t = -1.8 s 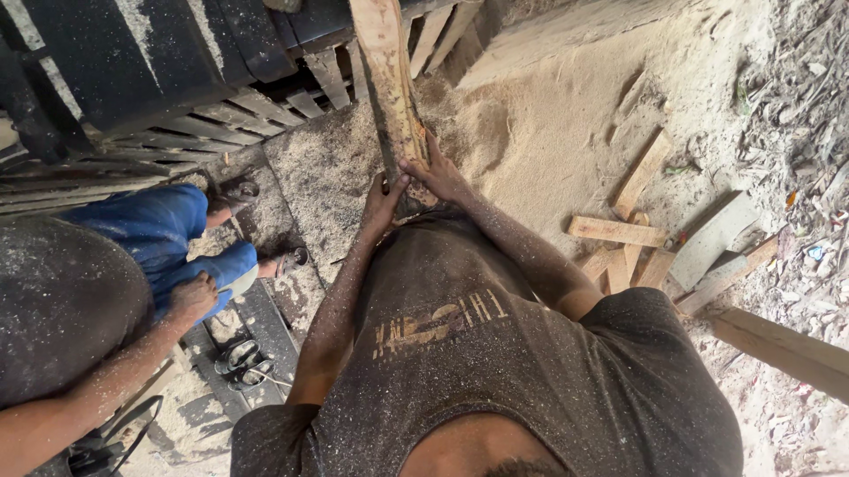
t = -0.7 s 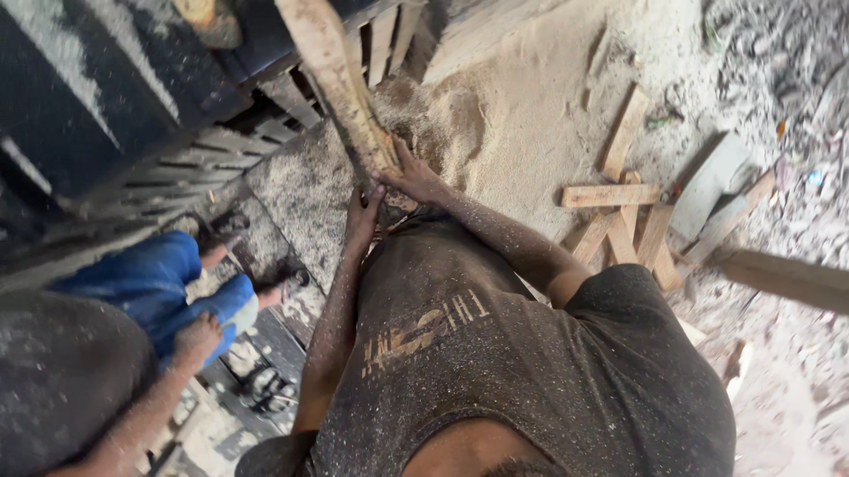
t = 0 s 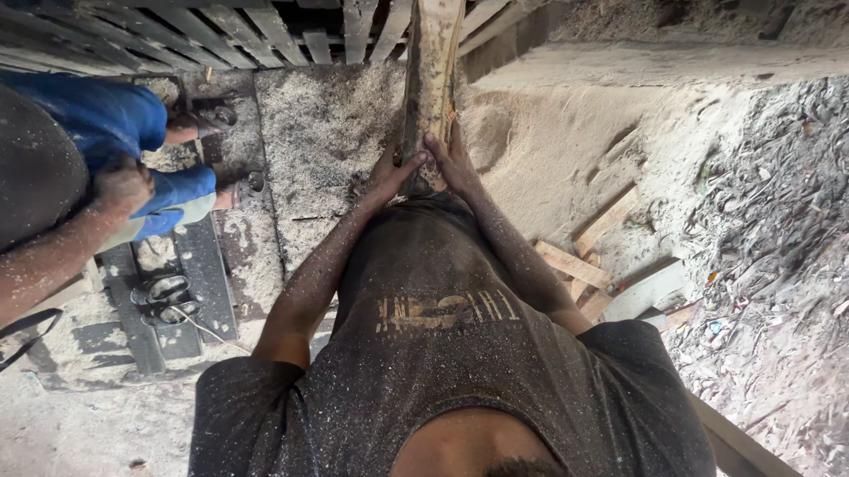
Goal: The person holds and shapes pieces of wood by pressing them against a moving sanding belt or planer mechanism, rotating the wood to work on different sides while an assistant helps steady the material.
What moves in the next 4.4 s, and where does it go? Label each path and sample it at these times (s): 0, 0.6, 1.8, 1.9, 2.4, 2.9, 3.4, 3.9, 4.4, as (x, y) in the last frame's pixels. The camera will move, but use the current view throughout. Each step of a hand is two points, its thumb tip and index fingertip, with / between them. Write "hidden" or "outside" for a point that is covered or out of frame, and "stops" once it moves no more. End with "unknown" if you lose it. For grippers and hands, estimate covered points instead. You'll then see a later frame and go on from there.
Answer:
narrow yellowish rough-edged timber: (431, 86) (428, 110) (423, 129) (426, 125) (413, 130) (410, 116) (415, 141) stops
left hand: (424, 157)/(403, 139) (434, 155)/(401, 128) (426, 202)/(396, 172) (429, 188)/(399, 162) (419, 212)/(391, 183) (414, 201)/(390, 168) (412, 206)/(391, 181) (411, 205)/(392, 183) (413, 200)/(395, 174)
right hand: (428, 135)/(459, 117) (435, 126)/(457, 114) (423, 172)/(443, 155) (427, 159)/(445, 147) (411, 177)/(439, 152) (410, 167)/(439, 146) (414, 177)/(442, 156) (412, 175)/(442, 155) (415, 172)/(444, 149)

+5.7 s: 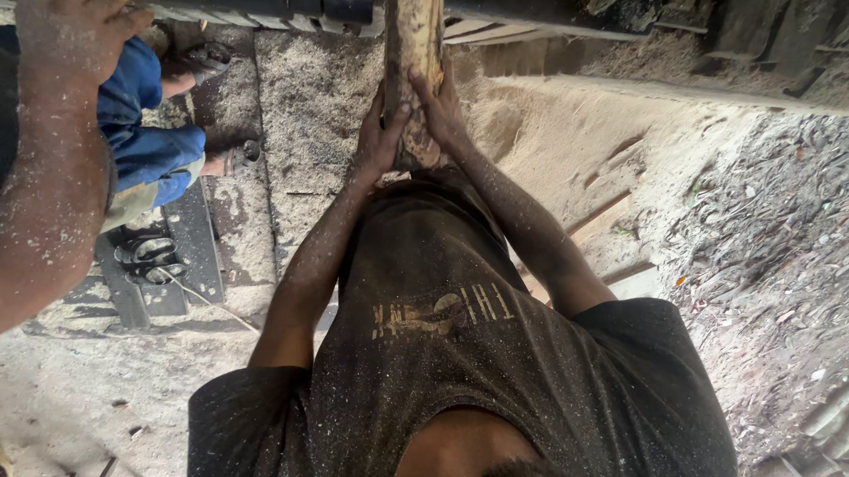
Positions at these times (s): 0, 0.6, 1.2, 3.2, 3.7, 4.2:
narrow yellowish rough-edged timber: (414, 73) (412, 63) (417, 46) hidden hidden hidden
left hand: (405, 105)/(381, 80) (416, 103)/(398, 92) (421, 75)/(397, 64) (346, 185)/(331, 166) (338, 184)/(328, 164) (328, 189)/(317, 168)
right hand: (417, 73)/(451, 49) (441, 76)/(452, 50) (449, 41)/(456, 19) unknown

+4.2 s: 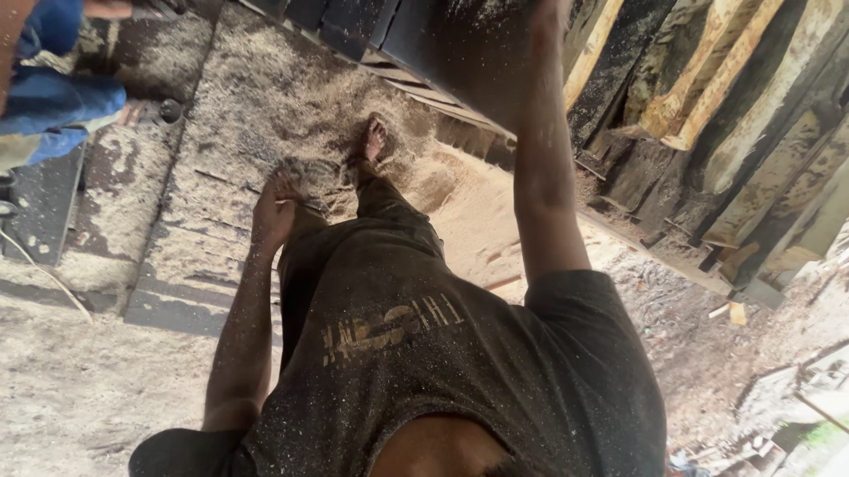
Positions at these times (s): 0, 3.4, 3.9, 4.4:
narrow yellowish rough-edged timber: hidden outside (475, 94) (421, 140)
left hand: (291, 202)/(285, 180) (406, 30)/(388, 6) (421, 127)/(416, 119) (387, 178)/(371, 163)

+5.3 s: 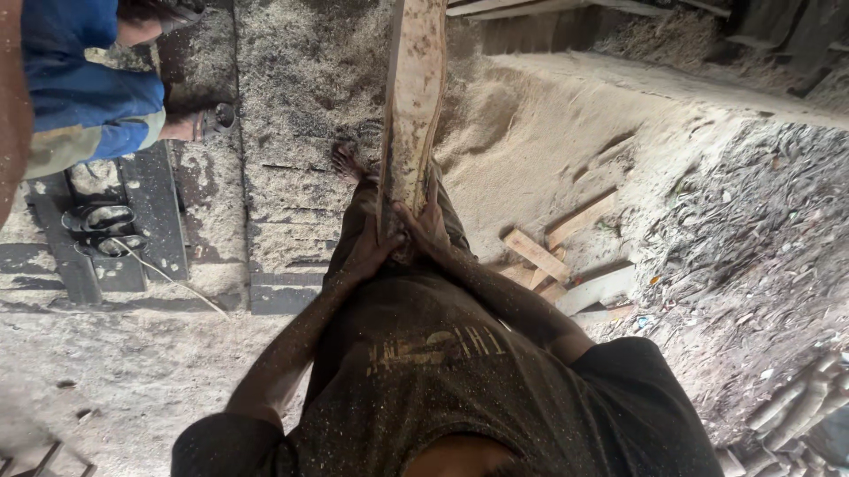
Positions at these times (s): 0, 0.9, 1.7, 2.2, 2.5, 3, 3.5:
narrow yellowish rough-edged timber: (413, 113) (403, 87) (402, 28) (404, 62) (412, 48) outside outside
left hand: (402, 237)/(383, 204) (394, 196)/(378, 164) (391, 134)/(382, 121) (397, 145)/(391, 135) (405, 135)/(397, 127) (413, 70)/(407, 74) (407, 54)/(388, 17)
right hand: (395, 205)/(432, 164) (387, 163)/(433, 119) (386, 90)/(435, 47) (420, 110)/(436, 77) (440, 100)/(444, 72) (451, 23)/outside outside

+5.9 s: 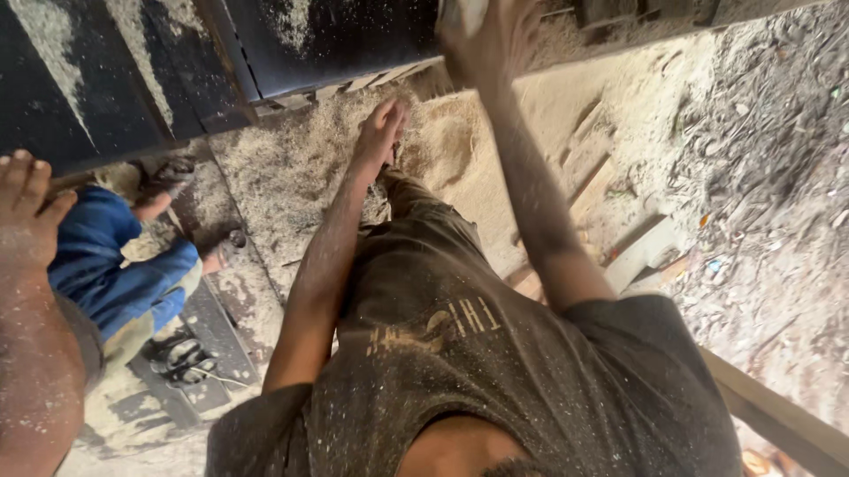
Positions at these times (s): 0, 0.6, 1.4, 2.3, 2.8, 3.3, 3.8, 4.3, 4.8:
wide white-faced wood slab: hidden (363, 147) (299, 155) (304, 159) (303, 159) (304, 154) (298, 129) (292, 113) (287, 95)
left hand: (396, 109)/(392, 101) (350, 185)/(341, 160) (290, 185)/(275, 163) (292, 183)/(279, 162) (291, 180)/(276, 158) (290, 168)/(274, 148) (284, 143)/(283, 133) (292, 135)/(298, 144) (288, 108)/(284, 126)

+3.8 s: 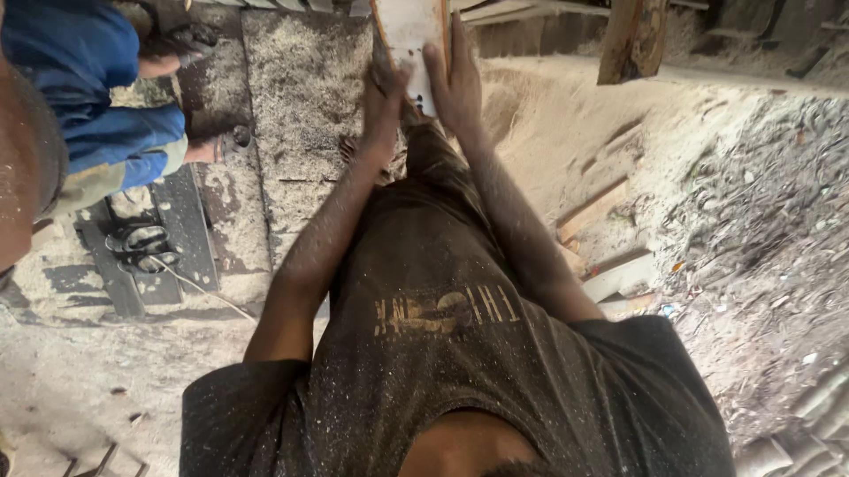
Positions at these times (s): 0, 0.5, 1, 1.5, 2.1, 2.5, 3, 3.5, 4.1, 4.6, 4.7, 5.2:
narrow yellowish rough-edged timber: (634, 40) (634, 40) (634, 40) (634, 40) (634, 40) (634, 40) (634, 40) (569, 32) (440, 118) (383, 106) (381, 103) (396, 118)
wide white-faced wood slab: (411, 53) (413, 32) (412, 6) outside outside hidden hidden hidden hidden hidden hidden (628, 58)
left hand: (402, 66)/(383, 50) (417, 60)/(396, 68) (420, 26)/(384, 41) (387, 58)/(365, 52) (352, 150)/(325, 131) (348, 157)/(323, 136) (333, 165)/(306, 140) (395, 129)/(388, 105) (418, 193)/(402, 159) (389, 189)/(374, 161) (386, 184)/(375, 160) (389, 168)/(381, 150)
right hand: (424, 44)/(446, 10) (439, 31)/(460, 7) outside outside outside unknown

